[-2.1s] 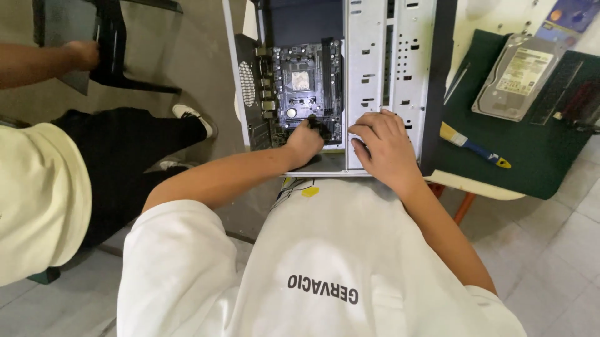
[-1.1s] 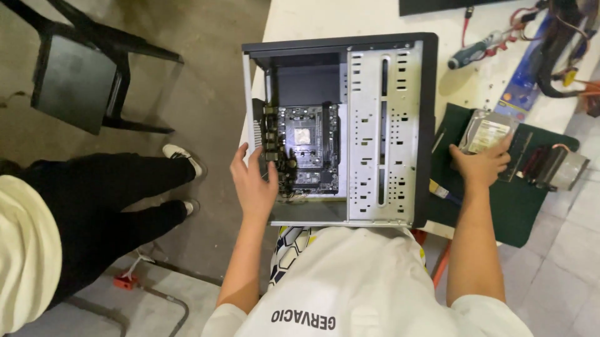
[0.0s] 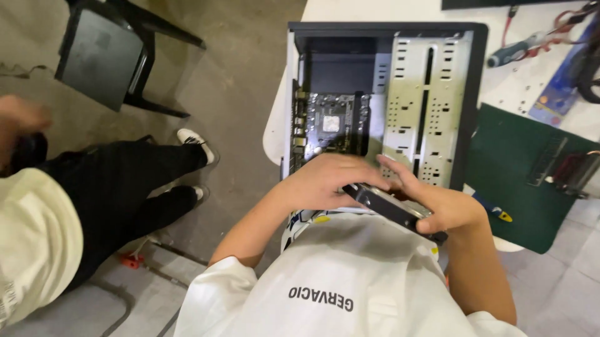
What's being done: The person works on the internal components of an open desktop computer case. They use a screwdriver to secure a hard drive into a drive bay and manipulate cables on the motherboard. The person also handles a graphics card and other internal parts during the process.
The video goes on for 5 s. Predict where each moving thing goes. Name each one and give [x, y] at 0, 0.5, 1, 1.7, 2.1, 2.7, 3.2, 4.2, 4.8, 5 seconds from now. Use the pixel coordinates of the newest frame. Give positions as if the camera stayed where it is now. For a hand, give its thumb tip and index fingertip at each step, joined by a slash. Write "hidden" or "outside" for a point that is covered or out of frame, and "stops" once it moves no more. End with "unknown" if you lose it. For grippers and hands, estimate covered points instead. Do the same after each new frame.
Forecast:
silver and black hard drive: [394, 212] [380, 195] [376, 170] [367, 173] [342, 177] [343, 174] [346, 173] [361, 176] [373, 178] [372, 178]
left hand: [372, 210]/[389, 187] [347, 190]/[356, 171] [344, 178]/[345, 163] [337, 185]/[333, 161] [310, 187]/[320, 168] [304, 189]/[327, 174] [316, 183]/[330, 173] [342, 183]/[356, 173] [370, 188]/[378, 170] [377, 188]/[381, 176]
right hand: [414, 236]/[378, 159] [445, 184]/[373, 161] [466, 171]/[396, 139] [392, 193]/[408, 152] [364, 182]/[362, 162] [444, 169]/[464, 138] [452, 182]/[471, 161] [450, 176]/[470, 158] stops

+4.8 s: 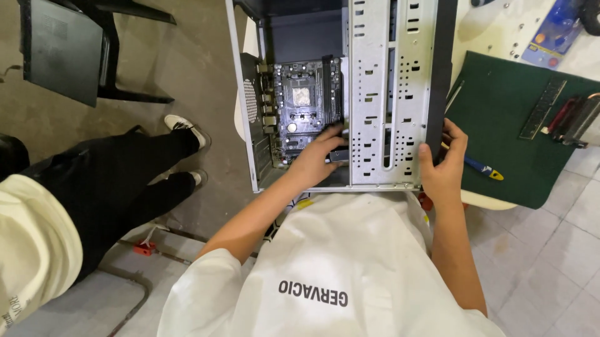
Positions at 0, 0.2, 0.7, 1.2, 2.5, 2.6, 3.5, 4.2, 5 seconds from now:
left hand: [340, 165]/[347, 145] [350, 163]/[354, 149] [348, 158]/[354, 155] [346, 157]/[357, 152] [348, 159]/[358, 151] [348, 159]/[358, 151] [348, 159]/[357, 149] [348, 161]/[354, 141] [348, 158]/[352, 147]
right hand: [423, 144]/[445, 122] [422, 144]/[446, 122] [421, 144]/[445, 122] [420, 144]/[445, 122] [420, 143]/[444, 122] [420, 143]/[444, 122] [422, 142]/[445, 121] [423, 147]/[446, 121] [446, 162]/[464, 145]

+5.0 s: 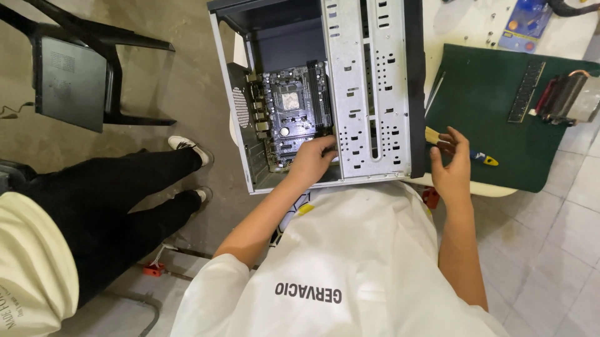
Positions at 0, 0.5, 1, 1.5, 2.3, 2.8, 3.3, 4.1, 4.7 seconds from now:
silver and black hard drive: [331, 150] [331, 150] [331, 149] [331, 150] [310, 138] [341, 139] [335, 131] stops
left hand: [340, 153]/[343, 142] [340, 153]/[343, 141] [340, 153]/[345, 140] [339, 156]/[344, 136] [272, 149]/[273, 131] [328, 132]/[334, 127] [340, 129]/[344, 128] [339, 130]/[337, 125] [339, 128]/[336, 122]
right hand: [435, 148]/[450, 130] [430, 146]/[435, 126] [433, 145]/[429, 127] [433, 145]/[428, 127] [442, 129]/[442, 114] [402, 127]/[416, 106] [416, 131]/[430, 115] [409, 130]/[418, 111] [413, 126]/[432, 112]

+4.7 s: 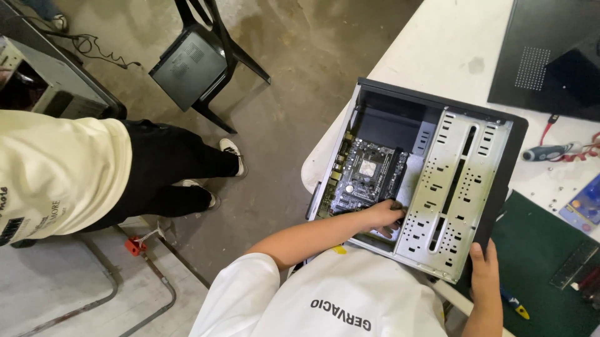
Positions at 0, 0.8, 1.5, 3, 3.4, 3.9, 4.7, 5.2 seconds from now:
long screwdriver with clear and black handle: hidden [482, 267] [460, 249] [567, 307] [513, 290] [493, 281] [467, 289] [486, 308]
small metal screw: hidden hidden hidden outside [527, 221] [478, 214] [423, 218] [424, 221]
left hand: [405, 212]/[400, 206] [403, 204]/[392, 197] [483, 211]/[501, 198] [598, 219]/[594, 219] [525, 212]/[518, 219] [480, 204]/[475, 213] [415, 213]/[411, 214] [421, 221]/[426, 220]
right hand: [475, 242]/[490, 239] [473, 272]/[487, 261] [445, 258]/[449, 260] [551, 330]/[567, 316] [506, 318]/[527, 306] [491, 309]/[514, 305] [479, 321]/[490, 302] outside/[515, 325]

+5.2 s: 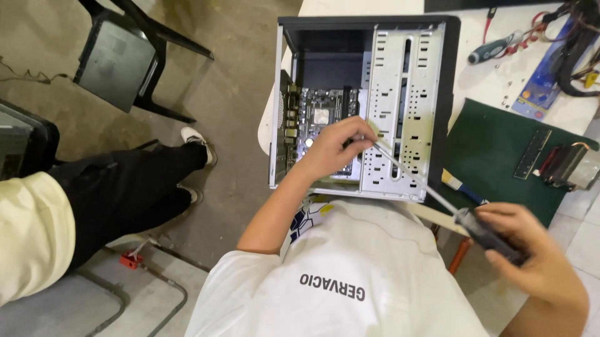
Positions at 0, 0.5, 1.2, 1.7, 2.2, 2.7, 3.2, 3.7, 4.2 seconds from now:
silver and black hard drive: hidden hidden hidden hidden [357, 158] [364, 155] [374, 155] [367, 154] [359, 156]
long screwdriver with clear and black handle: [452, 209] [495, 189] [423, 150] [417, 150] [399, 152] [385, 157] [459, 169] [508, 176] [542, 182]
small metal screw: [374, 142] [388, 168] [373, 155] [371, 155] [363, 155] [342, 155] [407, 144] [451, 136] [483, 131]
left hand: [371, 143]/[376, 141] [384, 166]/[384, 165] [369, 156]/[374, 158] [348, 152]/[360, 135] [365, 165]/[375, 156] [352, 166]/[365, 147] [362, 156]/[376, 148] [361, 142]/[364, 135] [365, 165]/[375, 156]
right hand: [487, 252]/[479, 217] [574, 212]/[582, 185] [446, 140]/[470, 127] [425, 149]/[453, 131] [414, 162]/[462, 132] [443, 169]/[459, 138] unknown

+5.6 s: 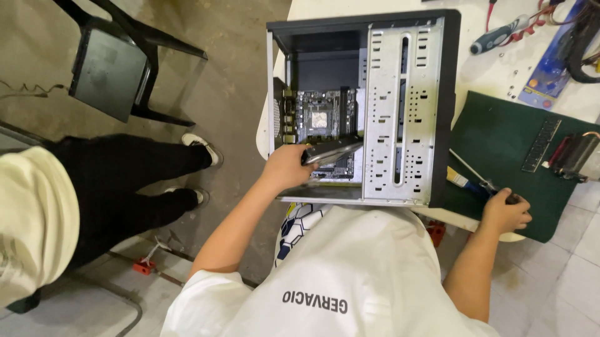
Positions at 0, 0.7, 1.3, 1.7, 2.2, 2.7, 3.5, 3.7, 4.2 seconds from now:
silver and black hard drive: [333, 152] [331, 131] [368, 108] [340, 129] [344, 149] [379, 153] [391, 140] [387, 162] [353, 169]
left hand: [313, 166]/[314, 156] [340, 120]/[313, 124] [331, 151]/[327, 132] [317, 165]/[306, 142] [316, 175]/[312, 156] [347, 180]/[338, 142] [347, 194]/[325, 127] [325, 163]/[338, 140] [321, 185]/[320, 168]
right hand: [513, 190]/[520, 198] [325, 173]/[348, 104] [400, 117]/[368, 95] [410, 142]/[391, 92] [401, 119]/[368, 106] [405, 125]/[362, 120] [435, 141]/[400, 120] [442, 181]/[440, 114] [371, 169]/[387, 152]

